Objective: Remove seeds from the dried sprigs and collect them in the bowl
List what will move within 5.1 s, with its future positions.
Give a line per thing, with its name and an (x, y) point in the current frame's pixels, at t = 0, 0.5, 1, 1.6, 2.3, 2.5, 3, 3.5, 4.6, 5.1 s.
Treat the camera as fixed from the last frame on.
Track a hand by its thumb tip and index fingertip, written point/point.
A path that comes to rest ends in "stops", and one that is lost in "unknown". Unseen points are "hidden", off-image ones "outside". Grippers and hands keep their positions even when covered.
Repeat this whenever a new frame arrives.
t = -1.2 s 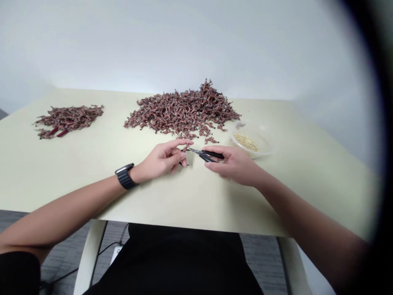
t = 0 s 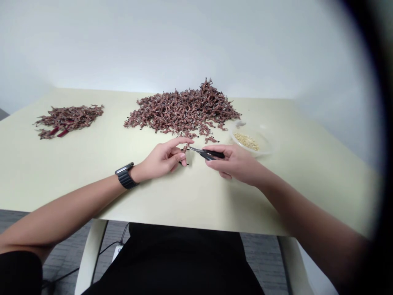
right hand: (207, 164)/(200, 156) (207, 161)/(202, 148) (205, 165)/(201, 150) (207, 162)/(200, 158) (205, 165)/(202, 150) stops

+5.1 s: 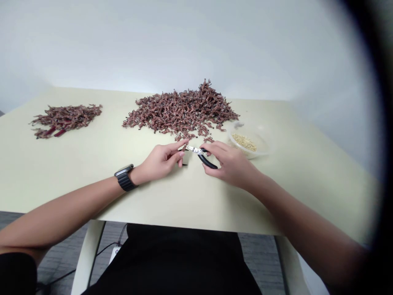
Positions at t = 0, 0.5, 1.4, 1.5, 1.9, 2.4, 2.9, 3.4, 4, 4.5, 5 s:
black-handled needle-nose pliers: (202, 153) (202, 155) (204, 150) (203, 151) (201, 154) (201, 154) (201, 158) (199, 177) (202, 153) stops
small reddish-brown sprig: (183, 147) (184, 150) (181, 145) (181, 146) (181, 148) (182, 148) (181, 149) (177, 175) (182, 147) stops
left hand: (184, 155)/(190, 139) (182, 156)/(191, 142) (181, 145)/(180, 148) (181, 147)/(181, 148) (182, 153)/(182, 150) (182, 152)/(182, 150) (182, 145)/(183, 152) (183, 167)/(182, 174) (183, 159)/(179, 156) stops
right hand: (207, 163)/(199, 150) (207, 165)/(199, 153) (208, 162)/(203, 145) (207, 162)/(202, 146) (207, 164)/(199, 149) (207, 163)/(199, 151) (207, 169)/(197, 156) (209, 189)/(194, 179) (207, 164)/(200, 148) (208, 165)/(198, 151) (207, 165)/(198, 151)

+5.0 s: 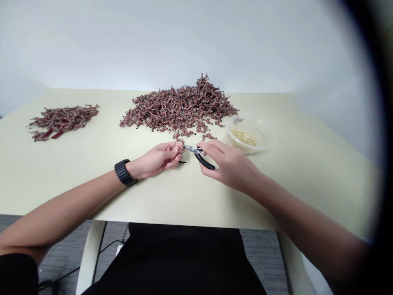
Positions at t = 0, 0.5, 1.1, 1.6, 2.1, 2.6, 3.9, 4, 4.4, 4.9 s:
black-handled needle-nose pliers: (200, 152) (199, 156) (200, 171) (201, 188) (201, 161) (200, 152) (199, 172) (199, 176) (201, 174) (200, 151)
small reddish-brown sprig: (181, 147) (180, 150) (181, 169) (180, 191) (178, 156) (179, 146) (179, 170) (178, 176) (175, 168) (180, 146)
left hand: (181, 157)/(180, 153) (181, 152)/(180, 154) (182, 165)/(182, 171) (186, 187)/(183, 193) (182, 161)/(182, 159) (182, 151)/(177, 153) (182, 166)/(179, 172) (183, 171)/(179, 178) (184, 169)/(182, 172) (181, 154)/(176, 153)
right hand: (207, 162)/(197, 149) (206, 167)/(197, 155) (213, 184)/(206, 180) (216, 201)/(199, 195) (208, 175)/(200, 161) (209, 162)/(199, 146) (212, 186)/(198, 177) (211, 190)/(196, 181) (212, 189)/(196, 175) (208, 161)/(200, 146)

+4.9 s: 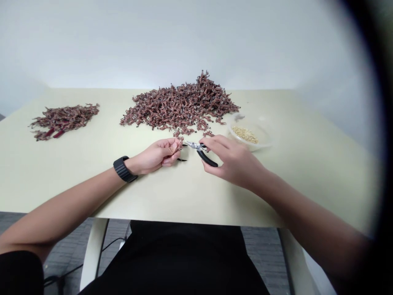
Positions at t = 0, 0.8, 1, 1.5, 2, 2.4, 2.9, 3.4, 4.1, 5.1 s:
left hand: (181, 151)/(176, 151) (183, 146)/(180, 152) (184, 141)/(183, 152) (187, 148)/(184, 157) (183, 150)/(184, 144) (181, 151)/(184, 141) (185, 143)/(185, 152) (186, 144)/(184, 156) (185, 144)/(188, 150) (186, 148)/(188, 148)

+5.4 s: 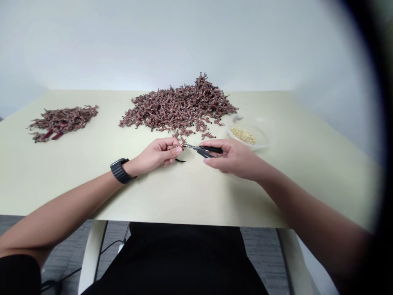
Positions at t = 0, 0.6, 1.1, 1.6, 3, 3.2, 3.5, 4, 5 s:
black-handled needle-nose pliers: (201, 150) (199, 149) (198, 150) (197, 149) (199, 148) (199, 148) (198, 149) (204, 140) hidden
right hand: (205, 161)/(198, 148) (206, 161)/(198, 145) (206, 161)/(197, 147) (199, 163)/(196, 153) (200, 163)/(197, 146) (200, 163)/(197, 146) (200, 163)/(197, 147) (206, 156)/(205, 138) unknown

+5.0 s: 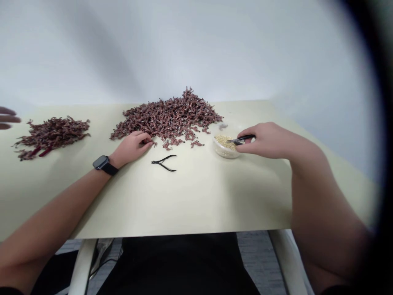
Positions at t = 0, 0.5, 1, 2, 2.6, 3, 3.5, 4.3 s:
black-handled needle-nose pliers: hidden hidden (242, 134) (196, 167) (197, 168) (199, 167) (198, 170) (196, 170)

